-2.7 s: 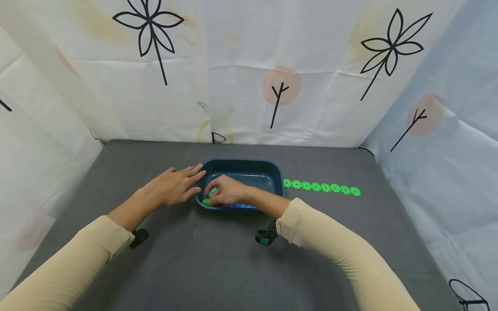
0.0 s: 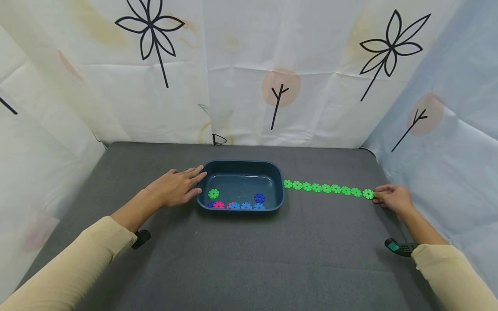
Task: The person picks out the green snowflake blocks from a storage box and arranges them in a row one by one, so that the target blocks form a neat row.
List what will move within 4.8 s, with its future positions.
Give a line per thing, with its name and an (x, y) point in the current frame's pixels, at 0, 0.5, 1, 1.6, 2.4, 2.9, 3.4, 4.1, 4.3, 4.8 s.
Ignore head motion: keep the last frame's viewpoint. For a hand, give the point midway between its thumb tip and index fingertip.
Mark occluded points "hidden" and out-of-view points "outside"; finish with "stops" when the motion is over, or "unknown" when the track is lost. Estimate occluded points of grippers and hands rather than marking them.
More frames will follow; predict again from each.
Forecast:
green snowflake block: (213, 194) (213, 194) (213, 194) (213, 194) (213, 194) (213, 194) (213, 194) (206, 197) stops
right hand: (374, 192) (374, 190) (361, 166) (306, 149) (257, 170) (238, 179) (221, 184) (207, 189) (204, 192) (201, 196)

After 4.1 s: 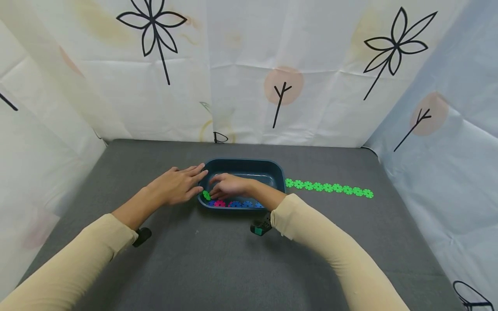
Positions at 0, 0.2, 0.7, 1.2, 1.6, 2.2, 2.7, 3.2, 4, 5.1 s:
green snowflake block: (207, 195) (206, 196) (204, 197) (207, 200) (212, 201) (243, 200) (286, 194) (341, 173) (382, 188) (378, 195)
right hand: (209, 188) (206, 190) (202, 194) (205, 195) (214, 195) (242, 195) (287, 188) (348, 173) (387, 191) (387, 197)

